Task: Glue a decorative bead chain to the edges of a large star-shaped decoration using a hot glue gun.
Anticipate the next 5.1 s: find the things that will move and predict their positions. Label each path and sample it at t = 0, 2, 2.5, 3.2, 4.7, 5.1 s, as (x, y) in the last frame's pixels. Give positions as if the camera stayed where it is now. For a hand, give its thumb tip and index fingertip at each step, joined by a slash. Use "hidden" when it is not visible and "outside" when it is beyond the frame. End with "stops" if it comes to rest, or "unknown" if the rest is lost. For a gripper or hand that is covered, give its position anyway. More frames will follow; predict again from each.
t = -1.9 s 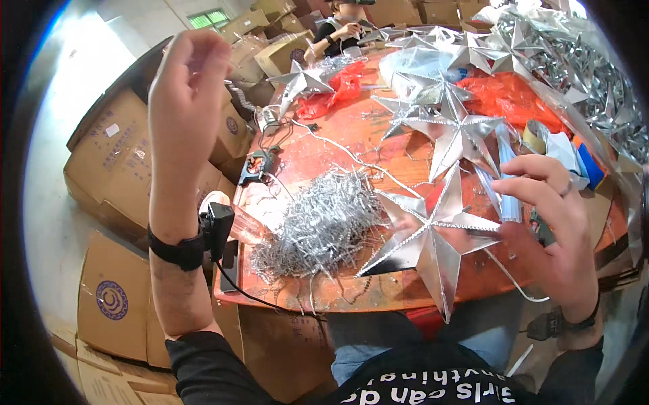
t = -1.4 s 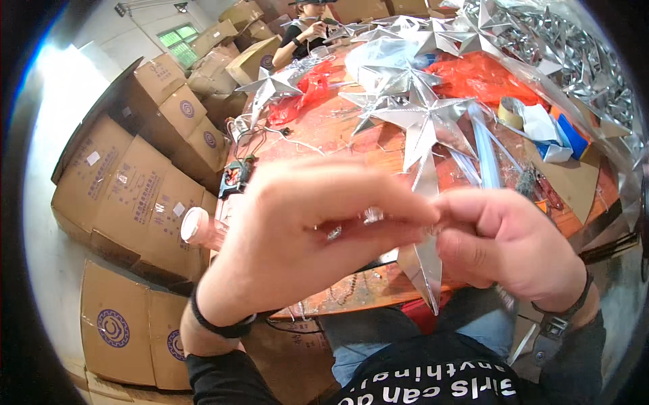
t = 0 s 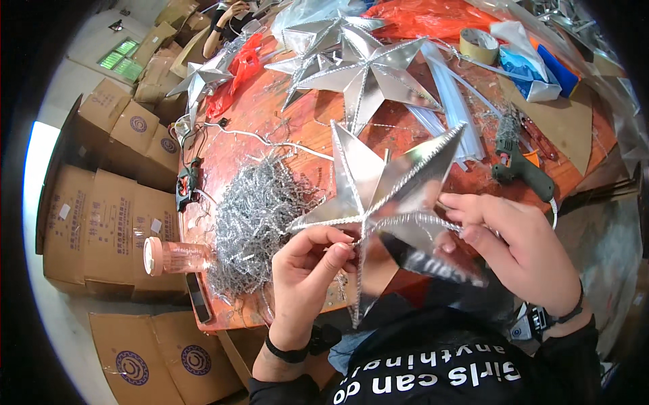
large silver star: (365, 219) (393, 207) (396, 206) (396, 207) (334, 211) (335, 213)
silver bead chain: (411, 218) (434, 235) (435, 232) (436, 235) (460, 180) (460, 180)
dark green hot glue gun: (517, 162) (517, 162) (517, 162) (517, 162) (513, 157) (557, 171)
long translucent glue stick: (475, 92) (475, 92) (475, 92) (475, 92) (475, 92) (502, 107)
left hand: (344, 246)/(345, 239) (365, 216)/(351, 202) (366, 212)/(350, 203) (366, 210)/(349, 203) (378, 323)/(393, 324) (384, 314)/(384, 301)
right hand: (468, 230)/(466, 217) (502, 250)/(510, 260) (501, 237)/(510, 262) (502, 250)/(512, 263) (525, 176)/(533, 145) (559, 196)/(550, 164)

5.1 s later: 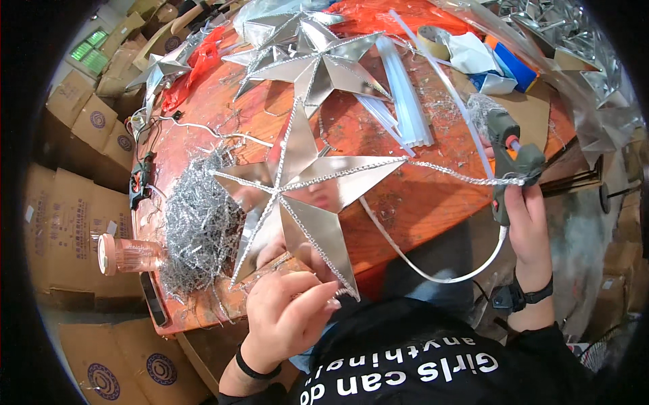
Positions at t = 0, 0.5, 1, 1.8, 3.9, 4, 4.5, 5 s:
silver bead chain: (408, 161) (408, 161) (408, 161) (418, 251) (416, 246) (417, 245) (421, 246) (423, 244)
dark green hot glue gun: (510, 154) (546, 158) (536, 225) (520, 127) (563, 123) (563, 121) (567, 129) (602, 159)
long translucent glue stick: (453, 93) (507, 110) (471, 217) (409, 178) (462, 257) (462, 256) (477, 265) (506, 274)
left hand: (337, 302)/(334, 286) (320, 279)/(318, 274) (295, 255)/(339, 216) (369, 302)/(413, 306) (392, 329)/(390, 328) (392, 329)/(390, 327) (404, 333)/(401, 327) (400, 320)/(404, 298)
right hand: (514, 178)/(503, 148) (555, 160)/(535, 139) (484, 284)/(491, 210) (482, 169)/(504, 126) (527, 166)/(561, 117) (528, 167)/(561, 117) (520, 157)/(563, 122) (561, 160)/(582, 135)

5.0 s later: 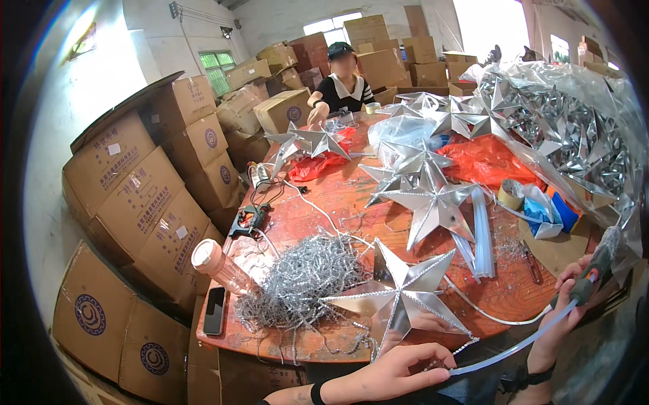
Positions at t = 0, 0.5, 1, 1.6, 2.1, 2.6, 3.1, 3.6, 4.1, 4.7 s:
silver bead chain: (471, 338) (471, 340) (460, 342) (454, 347) (451, 351) (445, 350) (461, 302) stops
dark green hot glue gun: (594, 271) (594, 273) (616, 279) (622, 276) (620, 282) (617, 300) (582, 274) (555, 261) (549, 259) (549, 258)
long translucent glue stick: (519, 346) hidden hidden hidden hidden hidden (587, 318) (567, 304) stops
left hand: (448, 375)/(451, 366) (441, 385)/(443, 380) (420, 395)/(414, 392) (413, 388)/(410, 380) (405, 395)/(404, 386) (385, 401)/(391, 395) (363, 382)/(359, 378) (389, 365)/(391, 360) (431, 366)/(432, 360) (402, 366)/(397, 364)
right hand: (569, 280)/(589, 260) (605, 272)/(591, 258) (628, 283)/(617, 267) (629, 282)/(624, 262) (624, 291)/(615, 280) (626, 305)/(621, 279) (596, 270)/(583, 255) (563, 262)/(548, 259) (557, 260)/(541, 260) (557, 258)/(542, 259)

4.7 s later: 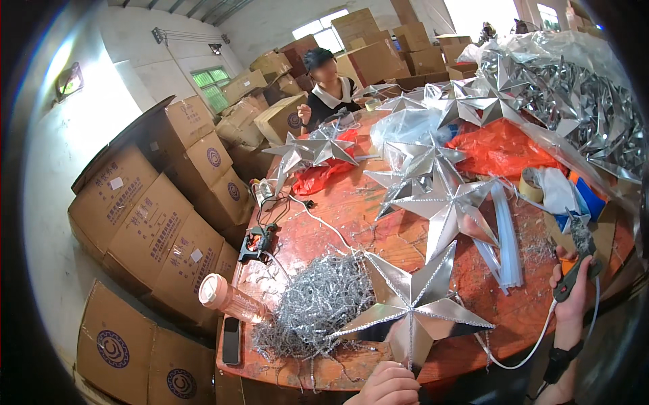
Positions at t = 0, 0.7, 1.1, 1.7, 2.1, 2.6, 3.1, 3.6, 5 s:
left hand: (424, 397)/(417, 396) (353, 350)/(345, 355) (354, 352)/(347, 355) (355, 349)/(344, 347) (352, 349)/(344, 347) (370, 347)/(352, 350) (369, 345)/(355, 346) (358, 342)/(356, 338) (361, 343)/(361, 340)

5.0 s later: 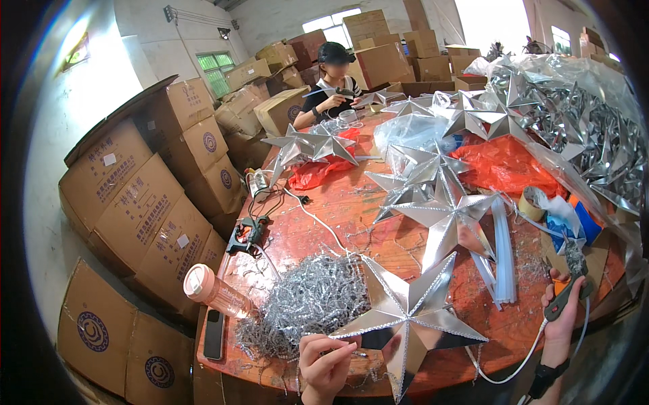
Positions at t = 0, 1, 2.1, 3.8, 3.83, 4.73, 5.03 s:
dark green hot glue gun: (571, 275) (571, 275) (572, 276) (573, 276) (574, 277) outside outside
long translucent glue stick: (586, 322) (587, 322) (586, 322) (585, 322) (585, 323) outside outside
left hand: (351, 349)/(352, 346) (336, 352)/(327, 351) (333, 350)/(329, 352) (330, 349)/(328, 346) (329, 350)/(328, 346) (332, 351)/(333, 347) (334, 353)/(336, 352)
right hand: (582, 277)/(564, 279) (582, 277)/(565, 279) (582, 276)/(565, 279) (587, 277)/(567, 277) (589, 279)/(568, 278) outside/(473, 403) outside

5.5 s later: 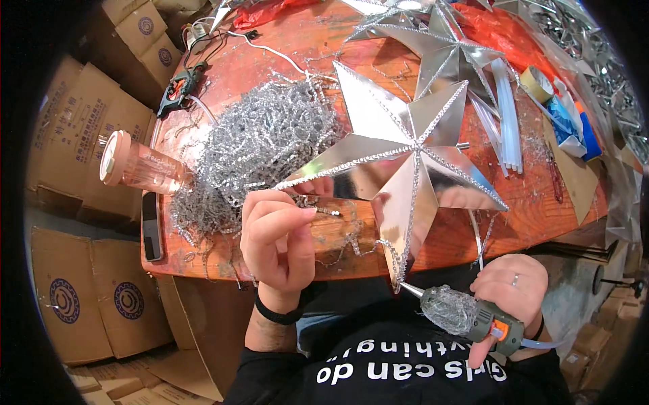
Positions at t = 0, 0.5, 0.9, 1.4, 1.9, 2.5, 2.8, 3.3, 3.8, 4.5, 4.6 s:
large silver star: (418, 147) (416, 145) (419, 145) (413, 145) (411, 143) (409, 141) (408, 142) (406, 143) (397, 149) (399, 155) (398, 155)
dark green hot glue gun: (471, 317) (467, 326) (536, 302) (535, 271) (542, 277) (542, 275) (542, 273) (544, 273) (553, 187) (571, 186) (571, 186)
long translucent glue stick: (545, 345) (543, 343) hidden hidden hidden (554, 334) (554, 332) (554, 333) (560, 277) (510, 301) (510, 301)
left hand: (300, 217)/(304, 210) (306, 217)/(311, 209) (376, 253)/(381, 238) (383, 315)/(383, 313) (393, 296)/(391, 276) (393, 299)/(397, 284) (392, 297)/(395, 284) (395, 300)/(391, 279) (347, 295)/(342, 266) (338, 279)/(319, 259) (339, 280)/(318, 259)
right hand: (459, 359)/(488, 297) (461, 370)/(488, 303) (514, 349)/(532, 284) (507, 321)/(535, 243) (515, 328)/(543, 248) (520, 326)/(540, 248) (515, 322)/(543, 246) (515, 320)/(543, 245) (534, 206)/(558, 186) (507, 239)/(530, 200) (483, 260)/(514, 211)

